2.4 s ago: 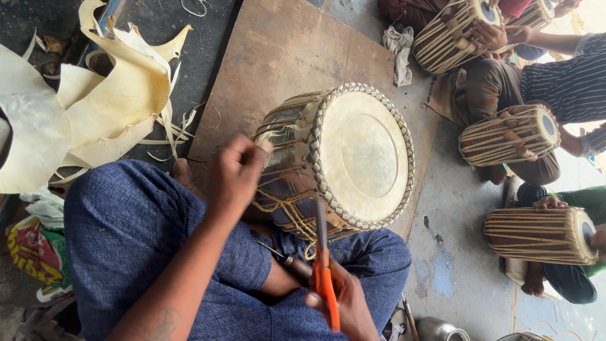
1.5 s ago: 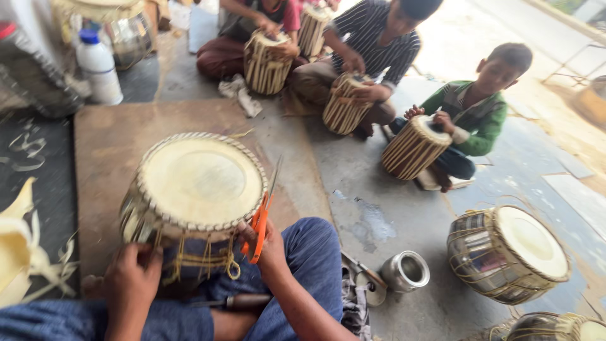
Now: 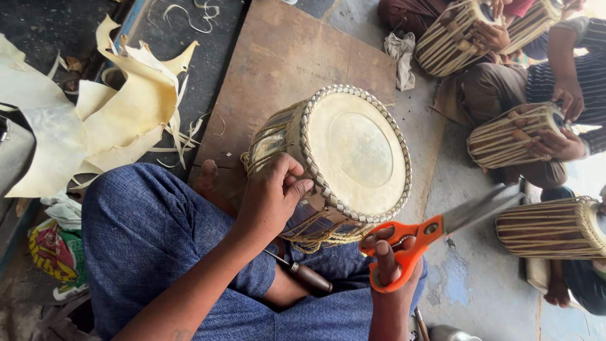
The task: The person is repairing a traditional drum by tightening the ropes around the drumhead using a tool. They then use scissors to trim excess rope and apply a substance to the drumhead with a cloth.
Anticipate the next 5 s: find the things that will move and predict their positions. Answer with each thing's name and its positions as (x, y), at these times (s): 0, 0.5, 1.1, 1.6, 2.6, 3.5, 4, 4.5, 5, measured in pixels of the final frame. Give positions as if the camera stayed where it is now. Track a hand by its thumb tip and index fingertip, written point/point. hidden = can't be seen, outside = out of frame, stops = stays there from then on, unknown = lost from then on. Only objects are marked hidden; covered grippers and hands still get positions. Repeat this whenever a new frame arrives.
metal drum with braided hide head: (333, 163) (338, 165) (330, 171) (317, 167) (322, 163) (324, 167) (333, 169) (337, 168) (316, 166)
orange-handled scissors: (431, 230) (405, 227) (354, 260) (322, 263) (324, 257) (326, 273) (327, 274) (321, 265) (314, 255)
left hand: (311, 182)/(297, 173) (303, 187)/(296, 188) (300, 191)/(296, 192) (299, 194)/(294, 196) (290, 181)/(289, 186) (296, 181)/(288, 181) (295, 172)/(284, 180) (297, 179)/(291, 190) (295, 183)/(289, 190)
right hand: (383, 242)/(387, 236) (356, 241)/(364, 232) (341, 300)/(334, 273) (323, 312)/(310, 302) (310, 298)/(310, 295) (308, 318)/(309, 306) (310, 318)/(308, 299) (306, 316)/(309, 296) (309, 300)/(304, 286)

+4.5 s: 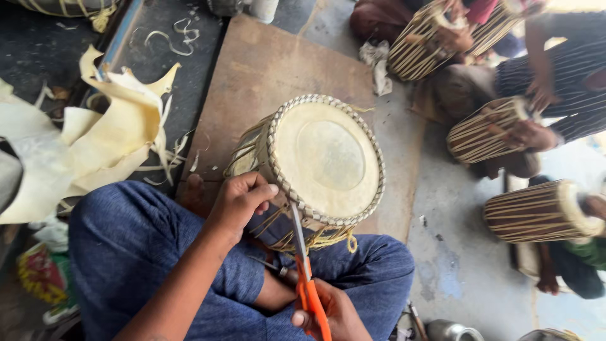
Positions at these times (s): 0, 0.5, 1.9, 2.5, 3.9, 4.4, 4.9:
metal drum with braided hide head: (310, 170) (289, 170) (289, 166) (290, 165) (299, 158) stops
orange-handled scissors: (304, 267) (296, 257) (292, 269) (309, 278) (377, 143) (371, 145) (373, 138)
left hand: (274, 185)/(269, 197) (272, 189)/(267, 196) (228, 166)/(219, 157) (286, 199)/(273, 201) (294, 239)/(287, 205) (307, 241)/(292, 205) (294, 236)/(292, 200)
right hand: (291, 317)/(295, 299) (291, 299)/(289, 289) (275, 307)/(280, 296) (288, 324)/(294, 305) (344, 173)/(339, 172) (339, 170)/(339, 168) (340, 165)/(338, 166)

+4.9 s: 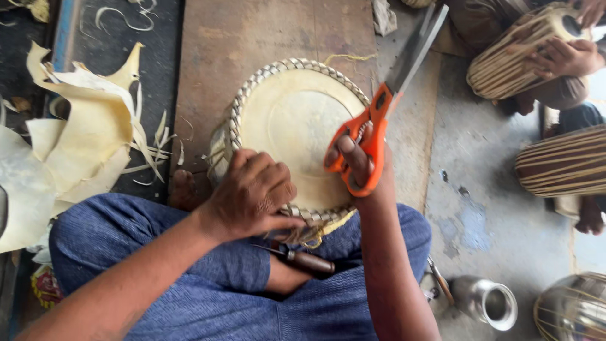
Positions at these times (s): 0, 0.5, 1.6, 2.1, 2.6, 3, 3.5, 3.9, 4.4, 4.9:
metal drum with braided hide head: (295, 147) (290, 158) (291, 169) (288, 163) (288, 160) (289, 159) (287, 159) (289, 161) (290, 157) (294, 158)
orange-handled scissors: (382, 102) (382, 100) (425, 120) (328, 268) (320, 262) (327, 262) (317, 256) (318, 247) (319, 242) (330, 245)
left hand: (301, 230)/(292, 193) (317, 234)/(296, 194) (277, 209)/(270, 212) (272, 210)/(269, 213) (275, 211)/(270, 217) (260, 202)/(258, 210) (240, 193)/(236, 189) (267, 196)/(264, 198) (272, 193)/(272, 197) (223, 174)/(222, 185)
right hand: (343, 142)/(343, 141) (344, 136)/(343, 137) (382, 151)/(384, 136) (322, 323)/(328, 301) (311, 302)/(326, 289) (316, 296)/(331, 283) (313, 301)/(319, 279) (309, 284)/(321, 270) (313, 283)/(327, 269) (323, 295)/(328, 269)

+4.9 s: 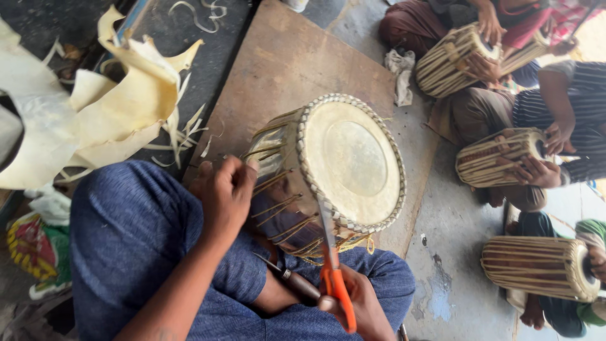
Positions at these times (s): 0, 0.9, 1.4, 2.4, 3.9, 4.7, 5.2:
orange-handled scissors: (331, 260) (411, 207) (347, 271) (327, 276) (335, 260) (335, 269) (336, 267)
left hand: (262, 168)/(255, 178) (324, 226)/(320, 203) (303, 203)/(293, 212) (303, 207)/(301, 217) (297, 207)/(293, 217) (289, 199)/(287, 197) (306, 208)/(303, 212)
right hand: (319, 304)/(322, 283) (381, 225)/(379, 226) (325, 312)/(331, 288) (314, 321)/(324, 309) (325, 296)/(347, 285) (320, 310)/(337, 300) (320, 305)/(337, 298)

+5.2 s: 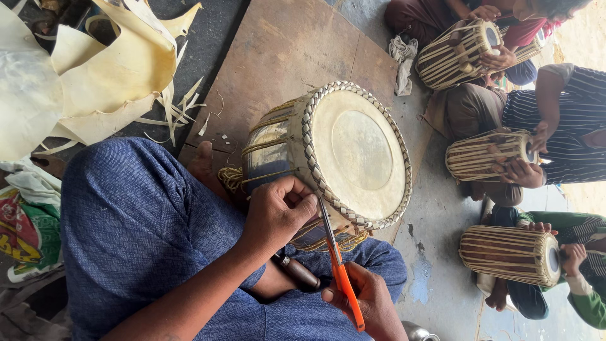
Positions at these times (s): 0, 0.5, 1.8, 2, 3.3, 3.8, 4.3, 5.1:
orange-handled scissors: (335, 257) (335, 259) (367, 235) (371, 232) (321, 255) (326, 241) (328, 258) (326, 245)
left hand: (315, 197)/(311, 202) (318, 199)/(310, 203) (299, 176)/(290, 171) (304, 173)/(295, 178) (297, 191)/(294, 195) (299, 194)/(294, 198) (248, 148)/(236, 129) (299, 177)/(292, 183)
right hand: (319, 294)/(334, 286) (322, 295)/(335, 288) (342, 279)/(338, 255) (344, 272)/(340, 249) (308, 295)/(324, 281) (313, 283)/(334, 273) (329, 303)/(322, 285) (312, 286)/(321, 276)

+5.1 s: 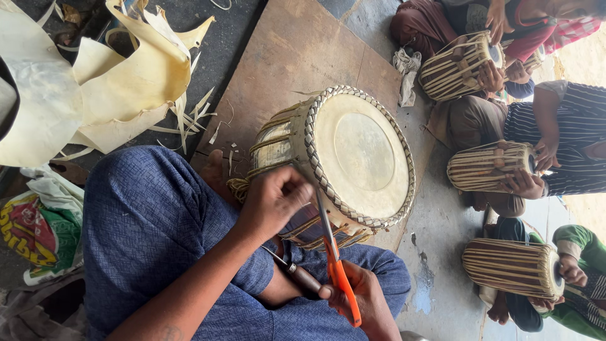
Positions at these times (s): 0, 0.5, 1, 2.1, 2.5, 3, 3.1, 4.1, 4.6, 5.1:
metal drum with braided hide head: (334, 166) (333, 172) (335, 175) (330, 174) stops
orange-handled scissors: (333, 253) (414, 231) (416, 227) (320, 251) (325, 247) (321, 243) (321, 241) (324, 263) (325, 260) (327, 255)
left hand: (310, 186)/(303, 191) (308, 185)/(297, 172) (301, 187)/(294, 189) (299, 191)/(297, 192) (303, 194)/(298, 195) (299, 196)/(293, 199) (298, 196)/(291, 198) (272, 164)/(268, 157) (295, 185)/(288, 187) (305, 198)/(300, 203)
right hand: (320, 293)/(328, 284) (381, 245)/(371, 246) (383, 243)/(380, 240) (303, 286)/(316, 278) (306, 284)/(320, 278) (318, 282)/(316, 273) (313, 278)/(318, 272) (308, 302)/(313, 290) (309, 294)/(327, 291) (313, 291)/(326, 284)

